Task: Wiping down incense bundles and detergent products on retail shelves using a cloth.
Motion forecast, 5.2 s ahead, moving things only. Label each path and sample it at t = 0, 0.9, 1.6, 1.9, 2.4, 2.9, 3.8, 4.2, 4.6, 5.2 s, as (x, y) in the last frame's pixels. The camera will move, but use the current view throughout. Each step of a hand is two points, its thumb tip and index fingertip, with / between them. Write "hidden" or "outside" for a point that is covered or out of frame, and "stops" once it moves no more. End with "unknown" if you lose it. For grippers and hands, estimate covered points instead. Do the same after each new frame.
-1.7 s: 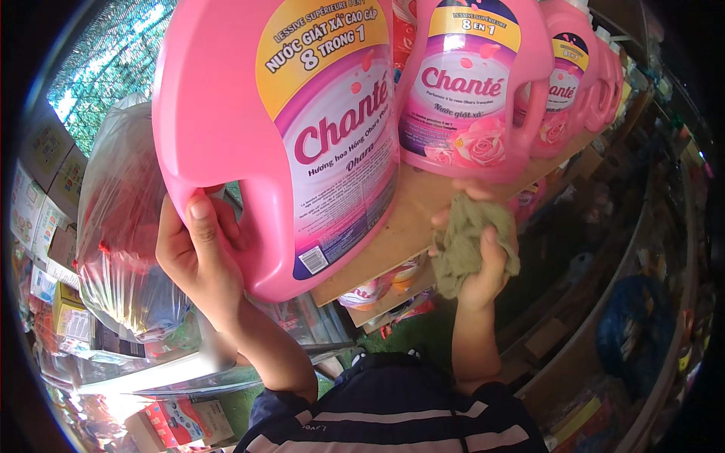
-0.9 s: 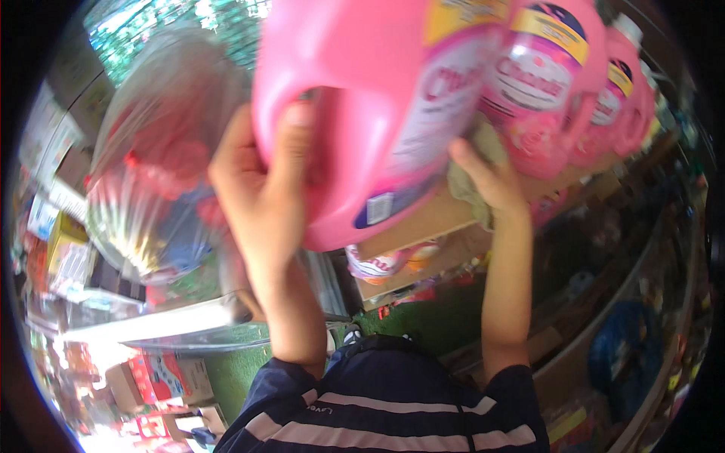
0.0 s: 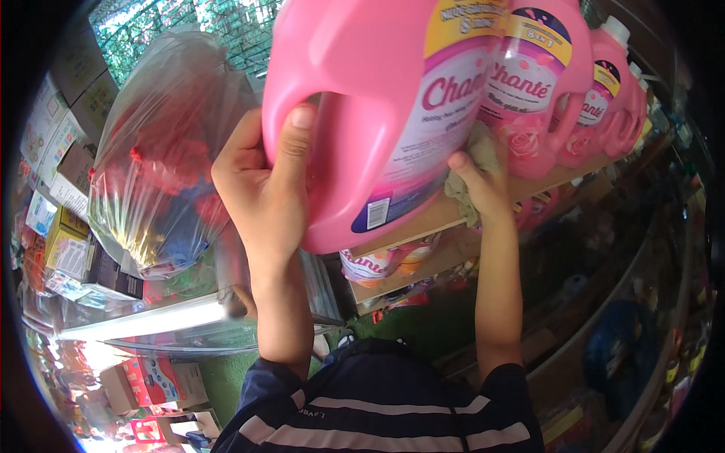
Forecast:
large pink Chanté detergent jug: (374, 113) (382, 98) stops
olive green cloth: (473, 176) (416, 290) (374, 287) (368, 288) (394, 290) (426, 281) (396, 293) (381, 298) (409, 283) (396, 294)
orange and pink Chanté refill pouch: (417, 251) (417, 251) (417, 251) (417, 251) (417, 251) (417, 251) (441, 244) (413, 248) (418, 247) (405, 256)
orange and pink Chanté refill pouch: (369, 264) (369, 264) (349, 244) hidden hidden hidden hidden hidden hidden hidden
left hand: (307, 111)/(309, 119) (297, 239)/(284, 228) (367, 261)/(347, 239) (365, 243)/(341, 222) (386, 252)/(384, 245) (357, 250)/(355, 246) (425, 277)/(410, 245) (367, 264)/(367, 258) (371, 260)/(371, 250) (360, 255)/(355, 242)
right hand: (445, 155)/(451, 123) (409, 293)/(419, 279) (369, 262)/(381, 262) (361, 252)/(366, 248) (387, 261)/(400, 254) (417, 280)/(438, 271) (407, 279)/(438, 263) (368, 302)/(395, 279) (398, 284)/(426, 262) (380, 300)/(409, 273)

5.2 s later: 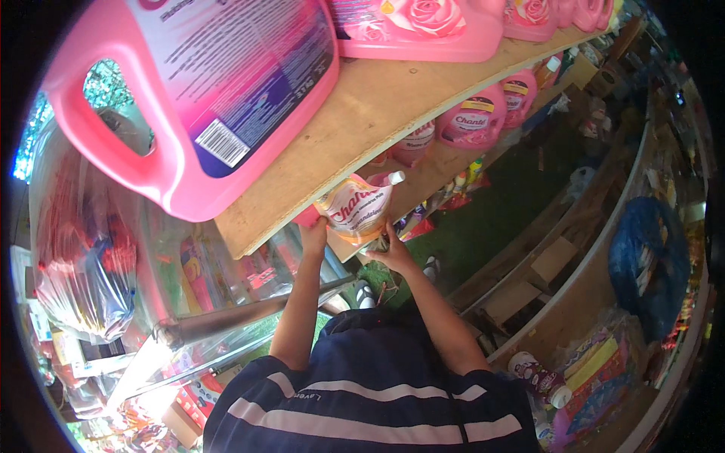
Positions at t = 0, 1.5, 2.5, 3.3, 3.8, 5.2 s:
olive green cloth: (382, 242) (393, 144) (401, 207) (394, 185) (399, 187) (429, 235)
pink Chanté refill pouch: (413, 144) (413, 144) (413, 144) (413, 144) (413, 144) (433, 163)
orange and pink Chanté refill pouch: (355, 210) (333, 218) (341, 222) (341, 234) (336, 223) (337, 214)
left hand: (326, 216)/(318, 203) (323, 246)/(321, 247) (326, 245)/(328, 242) (337, 253)/(323, 247) (337, 250)/(328, 242) (420, 192)/(419, 187)
right hand: (366, 255)/(390, 216) (384, 143)/(401, 144) (401, 186)/(404, 191) (416, 152)/(401, 148) (414, 167)/(412, 169) (444, 201)/(424, 210)

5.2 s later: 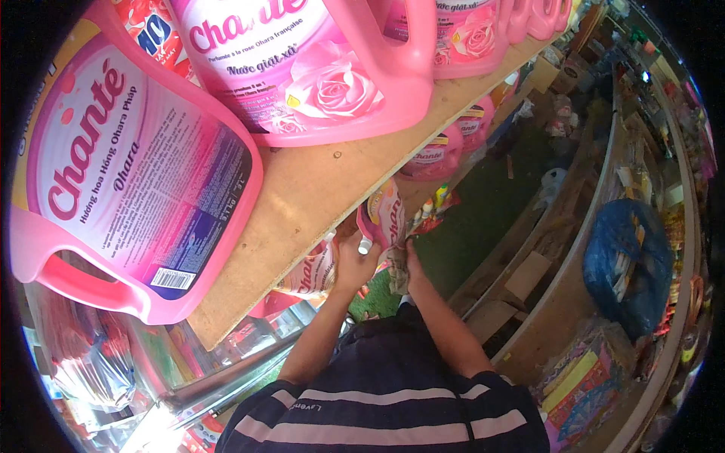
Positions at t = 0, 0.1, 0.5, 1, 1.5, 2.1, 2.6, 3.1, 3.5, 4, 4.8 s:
olive green cloth: (398, 272) (393, 273) (375, 286) (374, 298) (367, 285) (371, 273) (436, 222) (448, 263) (456, 295) hidden hidden
pink Chanté refill pouch: (385, 217) (393, 216) (367, 238) (370, 237) (363, 225) (363, 218) (376, 229) (391, 255) (422, 294) (424, 287) (437, 272)
left hand: (378, 242)/(376, 236) (380, 247)/(381, 237) (357, 273)/(352, 271) (372, 271)/(366, 264) (350, 252)/(342, 242) (355, 245)/(351, 240) (360, 253)/(356, 245) (376, 289)/(370, 280) (373, 288)/(373, 283) (372, 304)/(369, 297) (370, 307)/(370, 306)
right hand: (409, 237)/(391, 248) (404, 238)/(383, 249) (400, 258)/(377, 269) (385, 254)/(363, 269) (383, 242)/(361, 254) (380, 246)/(367, 249) (420, 220)/(430, 193) (410, 231)/(410, 229) (453, 298)/(453, 289) (417, 302)/(420, 298) (438, 284)/(438, 289)

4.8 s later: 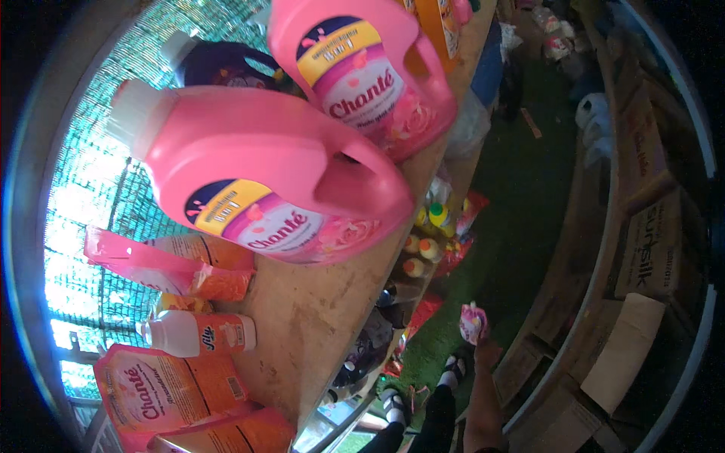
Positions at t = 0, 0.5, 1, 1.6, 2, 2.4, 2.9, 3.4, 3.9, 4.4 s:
orange and pink Chanté refill pouch: (176, 264) (176, 264) (176, 264) (176, 264) (154, 260) (167, 267) (168, 295) (207, 369) outside outside
left hand: (372, 426)/(374, 420) outside (257, 387)/(254, 367) (190, 255)/(145, 285) (186, 251)/(142, 284) (189, 283)/(147, 287) (206, 326)/(150, 330) (272, 414)/(250, 406) outside outside
right hand: (480, 338)/(484, 341) (465, 346)/(471, 338) (419, 366)/(416, 364) (439, 367)/(436, 364) (433, 369)/(435, 364) (428, 369)/(430, 363) (301, 373)/(295, 338) (286, 415)/(281, 393) outside/(386, 432) (426, 431)/(433, 415)

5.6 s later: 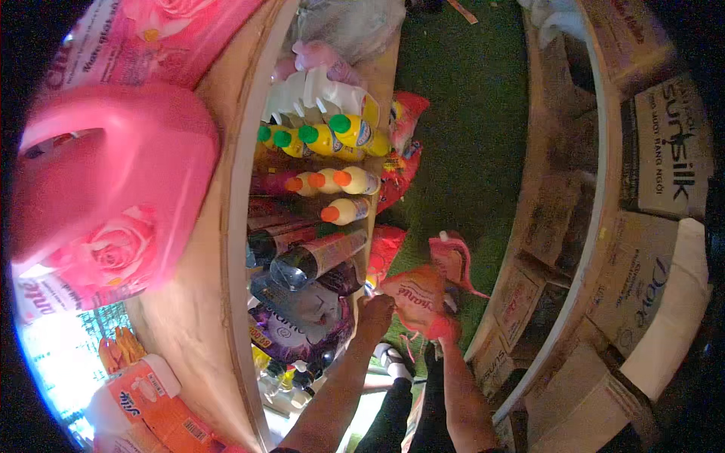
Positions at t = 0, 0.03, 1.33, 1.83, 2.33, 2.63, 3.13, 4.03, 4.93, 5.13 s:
orange and pink Chanté refill pouch: hidden hidden hidden hidden hidden hidden hidden (486, 192) (464, 259) (464, 259)
orange and pink Chanté refill pouch: (415, 297) (410, 301) (393, 313) stops
left hand: (386, 311)/(389, 311) (387, 311)/(390, 311) (367, 427)/(367, 420) outside outside outside outside (364, 439)/(363, 425) outside/(372, 445) outside/(352, 452)
right hand: (428, 322)/(433, 321) (428, 322)/(434, 321) (387, 357)/(389, 348) unknown

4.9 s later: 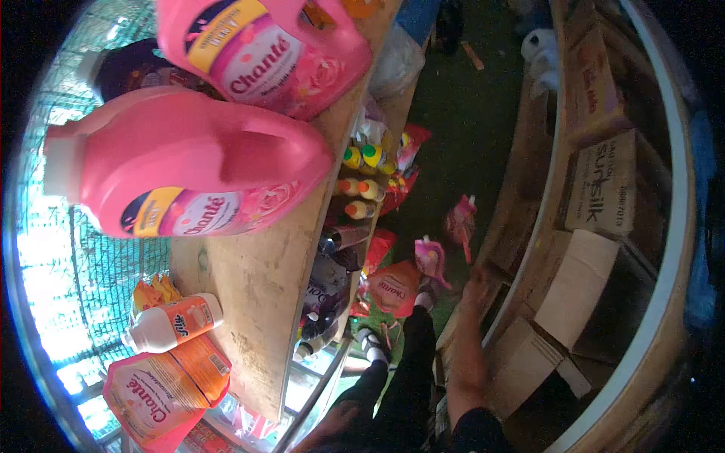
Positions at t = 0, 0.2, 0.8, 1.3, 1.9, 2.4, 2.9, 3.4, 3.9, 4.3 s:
olive green cloth: hidden hidden (363, 379) (287, 445) outside (401, 441) (410, 387) hidden hidden hidden
orange and pink Chanté refill pouch: (164, 394) (164, 394) (164, 394) (170, 417) outside (373, 425) (409, 352) (418, 319) (417, 332) (417, 332)
left hand: (357, 409)/(357, 402) (340, 416)/(340, 409) (203, 422)/(198, 416) (195, 449)/(192, 441) outside (372, 430)/(384, 424) (405, 371)/(411, 362) (364, 409)/(368, 399) (260, 374)/(266, 365) (185, 339)/(165, 331)
right hand: (477, 270)/(477, 266) (438, 301)/(430, 296) (375, 351)/(357, 352) (267, 438)/(267, 429) outside (385, 432)/(398, 436) (417, 356)/(426, 356) (410, 333)/(421, 328) (424, 358)/(436, 354) (433, 367)/(441, 364)

